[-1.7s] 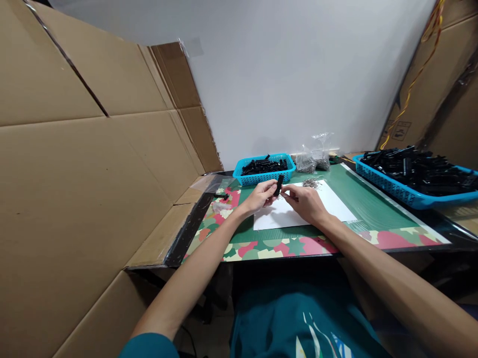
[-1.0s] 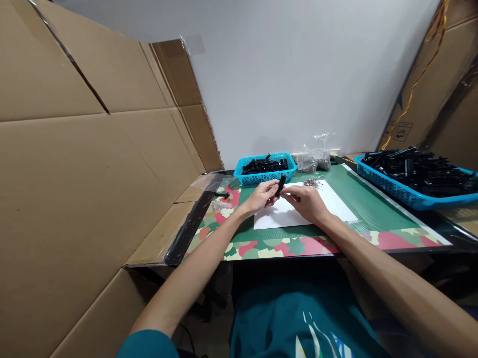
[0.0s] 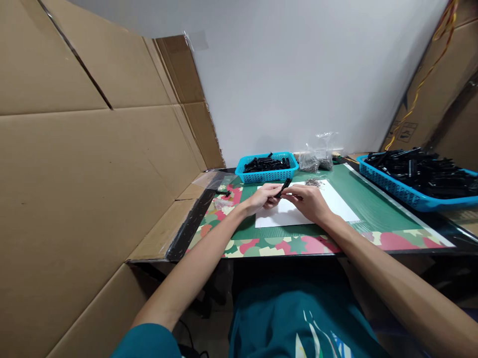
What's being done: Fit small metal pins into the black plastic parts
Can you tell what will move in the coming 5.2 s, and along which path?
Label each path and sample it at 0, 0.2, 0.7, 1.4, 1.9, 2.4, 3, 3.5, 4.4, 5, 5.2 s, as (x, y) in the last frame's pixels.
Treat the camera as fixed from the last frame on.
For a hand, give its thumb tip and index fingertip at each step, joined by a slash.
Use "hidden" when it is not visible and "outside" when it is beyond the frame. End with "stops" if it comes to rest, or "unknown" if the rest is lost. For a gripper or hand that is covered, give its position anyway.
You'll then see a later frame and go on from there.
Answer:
black plastic part: (284, 188) (283, 188) (281, 194) (286, 199) (295, 203) (298, 207) (298, 207) (297, 205) (285, 186) stops
left hand: (288, 187)/(280, 195) (287, 188)/(281, 194) (284, 188)/(281, 198) (281, 202)/(282, 199) (287, 207)/(289, 205) (295, 211)/(296, 210) (296, 211)/(296, 211) (298, 210)/(297, 211) (284, 188)/(286, 181) (288, 188)/(289, 187) (290, 188)/(288, 186)
right hand: (283, 194)/(280, 196) (284, 192)/(281, 196) (285, 194)/(281, 196) (287, 198)/(286, 201) (289, 182)/(293, 194) (294, 175)/(301, 195) (295, 176)/(303, 197) (294, 178)/(301, 196) (320, 179)/(331, 183) (320, 187)/(322, 190) (300, 182)/(304, 186)

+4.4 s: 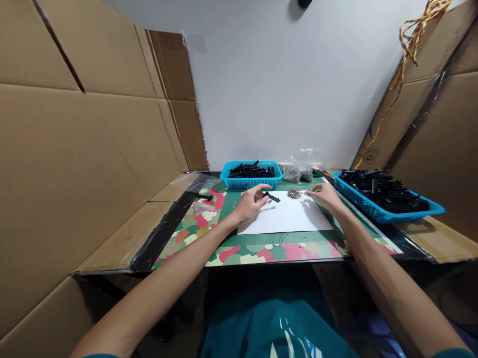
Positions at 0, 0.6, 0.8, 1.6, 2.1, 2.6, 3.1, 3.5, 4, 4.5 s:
black plastic part: (271, 196) (268, 196) (269, 194) (268, 197) (273, 203) (275, 206) (276, 206) (276, 205) (275, 206) (280, 210)
left hand: (270, 197)/(272, 190) (274, 197)/(274, 197) (276, 198)/(274, 196) (276, 195)/(274, 200) (275, 201)/(278, 199) (276, 209)/(280, 203) (277, 210)/(280, 204) (278, 210)/(280, 207) (278, 210)/(280, 207) (280, 215)/(286, 209)
right hand: (303, 191)/(312, 195) (302, 199)/(304, 201) (285, 192)/(288, 197) (275, 193)/(275, 194) (280, 196)/(281, 199) (285, 201)/(285, 205) (285, 201)/(283, 204) (284, 201)/(283, 204) (285, 202)/(283, 205) (305, 179)/(288, 195)

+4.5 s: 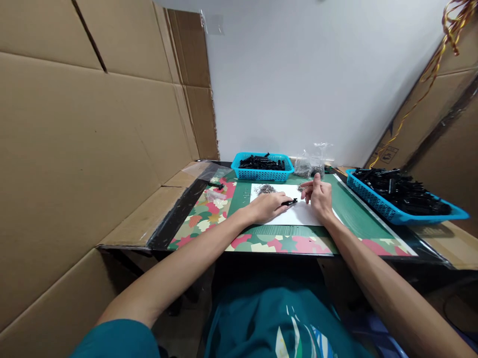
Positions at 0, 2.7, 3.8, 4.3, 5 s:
left hand: (289, 207)/(295, 202) (398, 186)/(397, 181) (357, 158)/(362, 156) (269, 160)/(267, 157) (268, 140)/(263, 140)
right hand: (318, 171)/(298, 188) (307, 162)/(299, 182) unknown

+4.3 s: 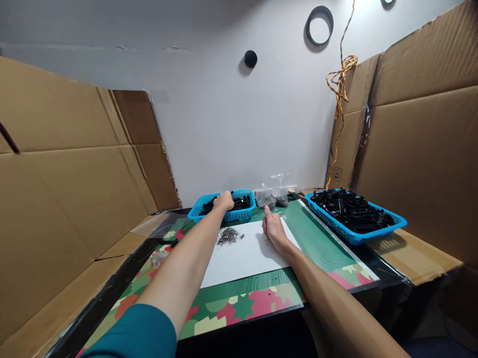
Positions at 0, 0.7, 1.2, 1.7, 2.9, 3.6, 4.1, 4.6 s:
black plastic part: hidden (227, 196) (224, 223) (247, 231) (251, 243) (254, 245) stops
left hand: (237, 204)/(235, 201) (230, 186)/(226, 187) (234, 221)/(228, 223) (250, 237)/(252, 225) (258, 246)/(257, 255) (259, 249)/(262, 246) (260, 253)/(264, 246) (260, 254)/(263, 247)
right hand: (266, 205)/(266, 229) (292, 197)/(282, 218) (282, 223)/(284, 225) (277, 227)/(280, 227) (260, 238)/(263, 241) unknown

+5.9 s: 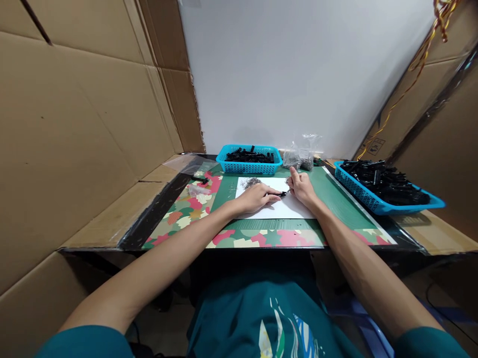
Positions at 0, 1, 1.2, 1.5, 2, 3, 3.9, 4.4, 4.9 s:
black plastic part: (279, 194) (274, 183) (267, 170) (251, 165) (260, 169) (260, 176) stops
left hand: (279, 198)/(283, 196) (273, 189)/(278, 183) (264, 178)/(266, 170) (252, 169)/(254, 166) (257, 175)/(261, 176) (262, 182)/(262, 184) (266, 181)/(264, 184) stops
right hand: (289, 165)/(293, 187) (309, 158)/(306, 172) (296, 164)/(298, 179) (271, 182)/(272, 185) (270, 186)/(268, 186) (268, 184)/(268, 187) (265, 179)/(267, 182) stops

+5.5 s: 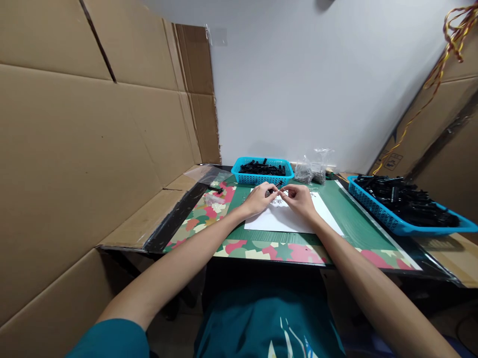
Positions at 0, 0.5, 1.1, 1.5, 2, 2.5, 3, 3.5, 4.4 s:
left hand: (279, 192)/(278, 194) (279, 190)/(280, 192) (278, 186)/(282, 179) (285, 193)/(283, 188) (283, 193)/(282, 192) (279, 187)/(276, 198) (282, 189)/(279, 199) (281, 187)/(270, 200) (281, 185)/(274, 195)
right hand: (277, 191)/(280, 195) (279, 188)/(282, 192) (284, 187)/(285, 191) (283, 189)/(282, 191) (285, 197)/(279, 196) (283, 198)/(280, 197) (283, 198)/(279, 199) (283, 197)/(278, 195) (279, 197)/(276, 196)

